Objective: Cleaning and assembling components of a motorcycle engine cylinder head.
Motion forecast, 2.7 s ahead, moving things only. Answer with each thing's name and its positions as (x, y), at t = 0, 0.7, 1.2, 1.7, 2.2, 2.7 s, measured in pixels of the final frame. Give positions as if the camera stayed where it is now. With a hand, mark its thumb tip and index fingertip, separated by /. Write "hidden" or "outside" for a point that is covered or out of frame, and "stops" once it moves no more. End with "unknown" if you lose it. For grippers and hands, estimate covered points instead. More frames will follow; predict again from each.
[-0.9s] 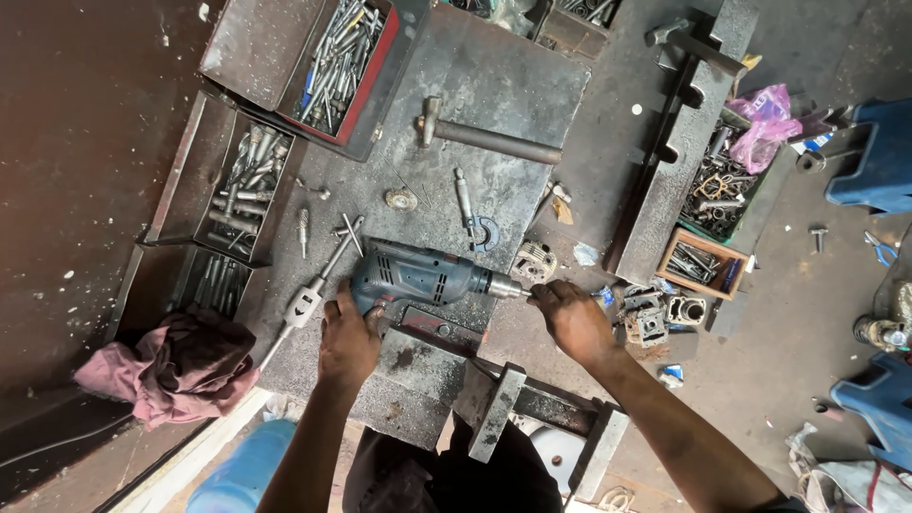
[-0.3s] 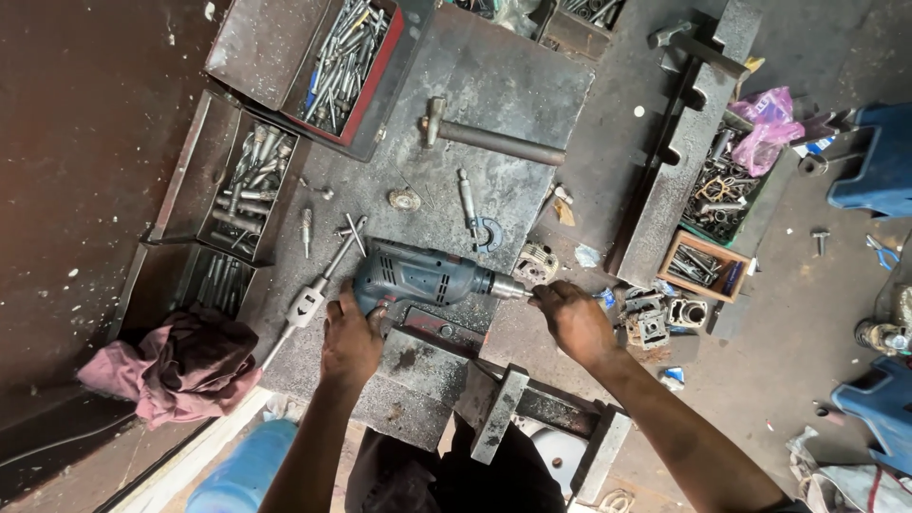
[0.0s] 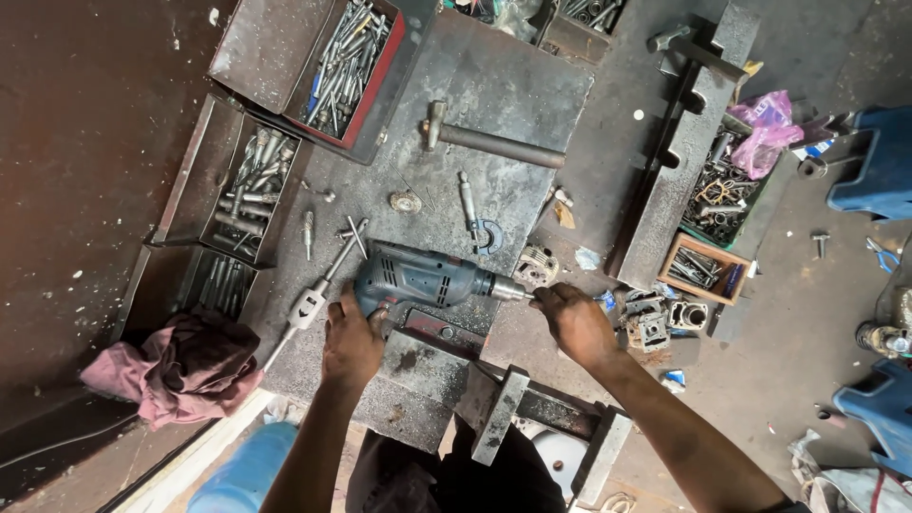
right hand: (560, 305)/(543, 292) (562, 302)/(542, 291) (550, 300)/(542, 291) (559, 317)/(556, 318) (548, 307)/(551, 296) (557, 306)/(544, 295)

